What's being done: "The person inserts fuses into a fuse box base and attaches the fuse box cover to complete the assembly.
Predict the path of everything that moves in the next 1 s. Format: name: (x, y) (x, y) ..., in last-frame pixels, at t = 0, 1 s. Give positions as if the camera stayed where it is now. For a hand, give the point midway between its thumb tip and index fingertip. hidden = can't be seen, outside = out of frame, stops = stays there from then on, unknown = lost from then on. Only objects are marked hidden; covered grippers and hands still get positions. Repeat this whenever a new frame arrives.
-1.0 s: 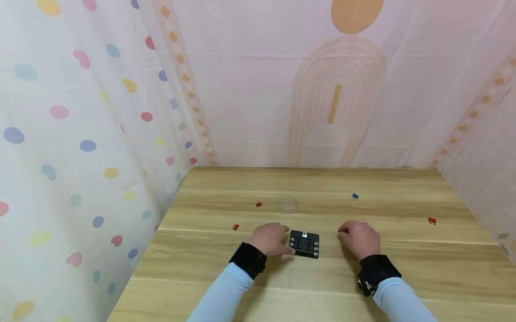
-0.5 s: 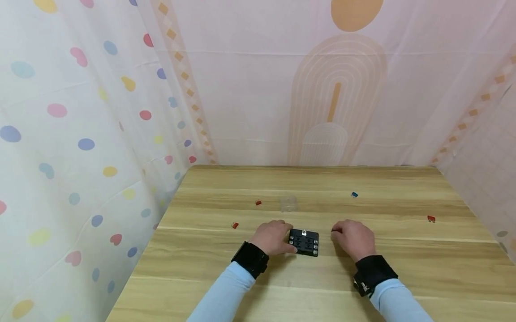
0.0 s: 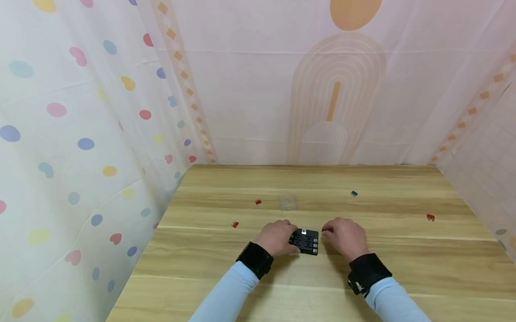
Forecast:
small dark blade fuse: (323, 231) (311, 232)
right hand: (310, 231) (299, 231)

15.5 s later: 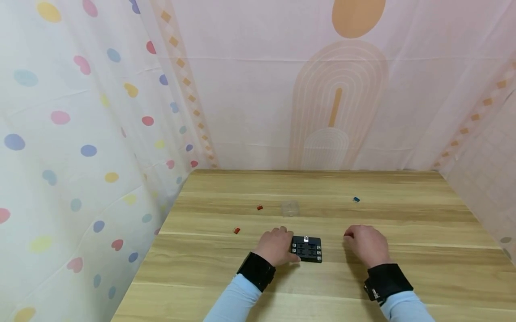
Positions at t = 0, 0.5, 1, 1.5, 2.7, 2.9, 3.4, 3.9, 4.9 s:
red blade fuse: (345, 235) (334, 239) (324, 240) (317, 244) (313, 247) (313, 247) (312, 247) (312, 248) hidden
right hand: (332, 237) (321, 241) (311, 241) (304, 245) (302, 250) stops

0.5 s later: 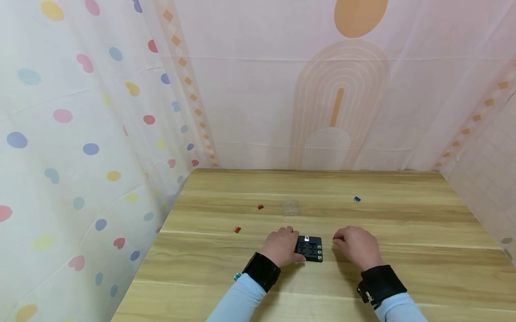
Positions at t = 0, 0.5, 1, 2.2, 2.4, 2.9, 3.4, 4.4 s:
red blade fuse: (335, 239) (325, 240) (318, 243) (314, 246) (313, 247) (312, 247) (312, 248) hidden
right hand: (321, 240) (311, 240) (305, 244) (302, 250) stops

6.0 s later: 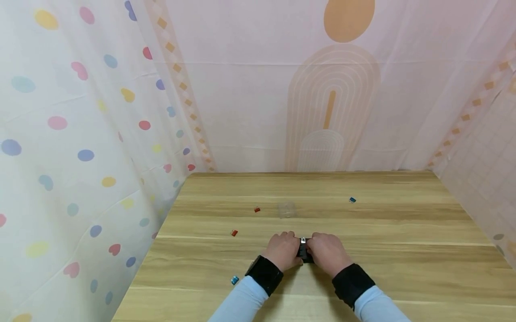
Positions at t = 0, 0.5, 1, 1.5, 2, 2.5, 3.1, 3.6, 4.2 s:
left hand: (285, 254) (285, 254) (281, 253) (269, 249) (253, 243) (241, 247) (233, 264) (230, 268) (226, 273)

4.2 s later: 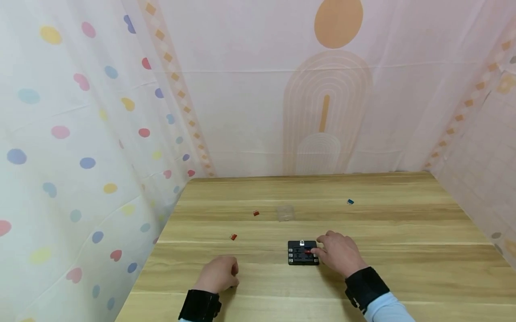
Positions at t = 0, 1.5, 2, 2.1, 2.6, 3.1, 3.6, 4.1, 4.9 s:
blue blade fuse: hidden (238, 265) (242, 262) (244, 261) (256, 254) (269, 254) (279, 252) (290, 252) hidden
left hand: (225, 276) (229, 266) (233, 264) (235, 263) (246, 256) (256, 253) (267, 251) (278, 251) (284, 251)
right hand: (303, 247) (303, 247) (303, 247) (303, 247) (302, 247) (301, 246) (300, 246) (295, 248) (289, 252)

